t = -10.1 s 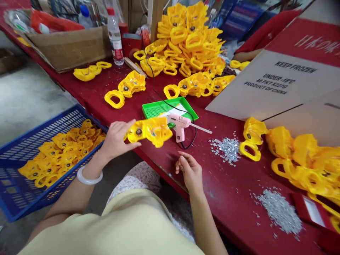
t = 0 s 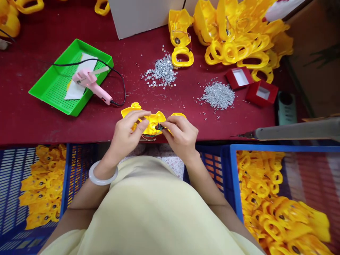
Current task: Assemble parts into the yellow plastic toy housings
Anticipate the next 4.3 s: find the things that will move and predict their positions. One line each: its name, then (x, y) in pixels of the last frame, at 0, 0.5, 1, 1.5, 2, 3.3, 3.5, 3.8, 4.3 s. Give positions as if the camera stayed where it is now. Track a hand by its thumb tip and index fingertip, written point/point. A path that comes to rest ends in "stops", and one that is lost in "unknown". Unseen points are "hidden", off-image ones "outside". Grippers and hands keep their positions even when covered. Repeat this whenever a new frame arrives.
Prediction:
left hand: (150, 122)/(153, 118) (156, 130)/(156, 129) (151, 131)/(152, 130) (135, 126)/(138, 121) (133, 136)/(144, 126) (147, 135)/(149, 126) (148, 134)/(148, 133) stops
right hand: (164, 126)/(158, 125) (163, 133)/(160, 128) (156, 135)/(157, 128) (164, 129)/(163, 126) (163, 128)/(163, 123) (157, 129)/(156, 128) (156, 128)/(154, 128) (155, 127)/(153, 129) (154, 127)/(152, 131)

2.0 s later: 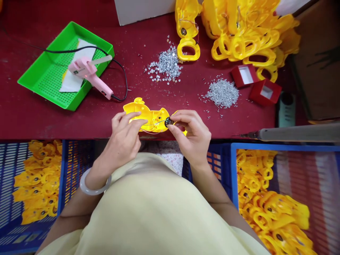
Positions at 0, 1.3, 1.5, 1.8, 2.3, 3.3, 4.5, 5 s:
small round black and silver wired component: (168, 123) (159, 127) (157, 125) (156, 125) (156, 126) (157, 125) (157, 116) (157, 116)
gray electric screwdriver: (300, 134) (300, 134) (300, 134) (300, 134) (300, 134) (300, 134) (300, 134) (320, 129)
left hand: (136, 134)/(149, 123) (151, 132)/(154, 123) (151, 131)/(152, 130) (152, 131)/(152, 130) (151, 132)/(153, 132) (154, 134)/(156, 133) (144, 71)/(145, 68) (152, 89)/(155, 89)
right hand: (169, 126)/(170, 121) (161, 127)/(160, 126) (160, 125)/(158, 125) (159, 125)/(156, 127) (158, 125)/(155, 128) (160, 132)/(157, 130) outside (298, 126)/(314, 121)

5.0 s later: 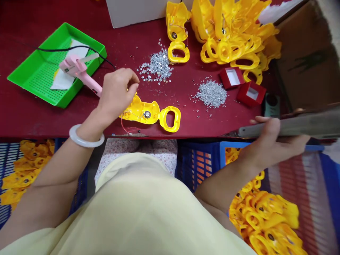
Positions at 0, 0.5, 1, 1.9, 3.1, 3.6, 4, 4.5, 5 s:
yellow plastic toy housing with loop handle: (146, 113) (146, 113) (146, 113) (146, 113) (146, 113) (146, 112) (146, 112) (146, 112) (154, 114)
gray electric screwdriver: (295, 126) (320, 142) (316, 151) (268, 167) (263, 160) (248, 107) (236, 86) (224, 68) (267, 103)
left hand: (140, 88)/(143, 88) (184, 105)/(188, 105) (182, 97)/(185, 100) (160, 139)/(158, 141) (160, 137)/(162, 136) (148, 122)/(151, 98) (147, 123)/(151, 100) (147, 122)/(151, 102) (153, 125)/(160, 107)
right hand: (274, 123)/(287, 118) (254, 130)/(263, 128) (254, 137)/(261, 134) (242, 165)/(217, 129) (223, 149)/(230, 139) (186, 94)/(191, 88) (168, 86)/(169, 77) (160, 80)/(166, 78) (187, 96)/(196, 87)

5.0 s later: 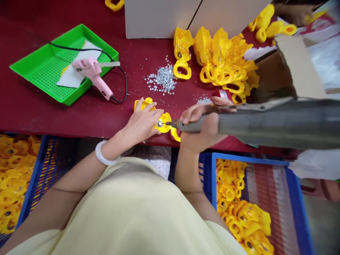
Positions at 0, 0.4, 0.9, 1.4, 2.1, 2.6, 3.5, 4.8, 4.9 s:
gray electric screwdriver: (260, 124) (292, 164) (280, 160) (249, 169) (247, 170) (247, 150) (228, 130) (272, 153) (274, 151)
left hand: (157, 131)/(166, 115) (160, 94)/(163, 92) (174, 101)/(176, 101) (163, 144)/(159, 147) (167, 146)/(163, 145) (163, 137)/(169, 124) (157, 132)/(167, 116) (144, 129)/(139, 128) (146, 130)/(141, 131)
right hand: (206, 112)/(212, 105) (243, 161)/(237, 139) (218, 155)/(223, 139) (236, 166)/(239, 150) (226, 167)/(234, 152) (230, 142)/(230, 129) (196, 123)/(189, 112) (234, 140)/(248, 138) (239, 143)/(258, 139)

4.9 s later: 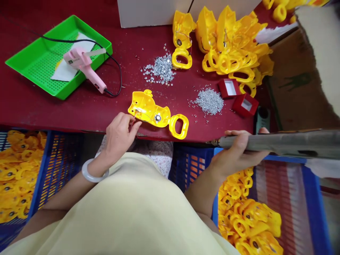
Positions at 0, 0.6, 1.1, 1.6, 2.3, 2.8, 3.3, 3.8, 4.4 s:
gray electric screwdriver: (282, 144) (303, 149) (303, 149) (321, 139) (316, 149) (303, 150) (294, 118) (308, 123) (282, 155)
left hand: (139, 123)/(135, 124) (136, 117)/(135, 120) (139, 101)/(136, 102) (189, 113)/(195, 105) (182, 113)/(187, 106) (183, 125)/(186, 120) (158, 131)/(166, 126) (156, 127)/(162, 121) (170, 138)/(171, 138)
right hand: (240, 135)/(263, 131) (183, 127)/(184, 122) (311, 175)/(321, 176) (265, 131)/(273, 133) (258, 137)/(264, 131) (245, 133)/(252, 131) (250, 103)/(251, 102) (261, 107)/(257, 101) (300, 152)/(281, 129)

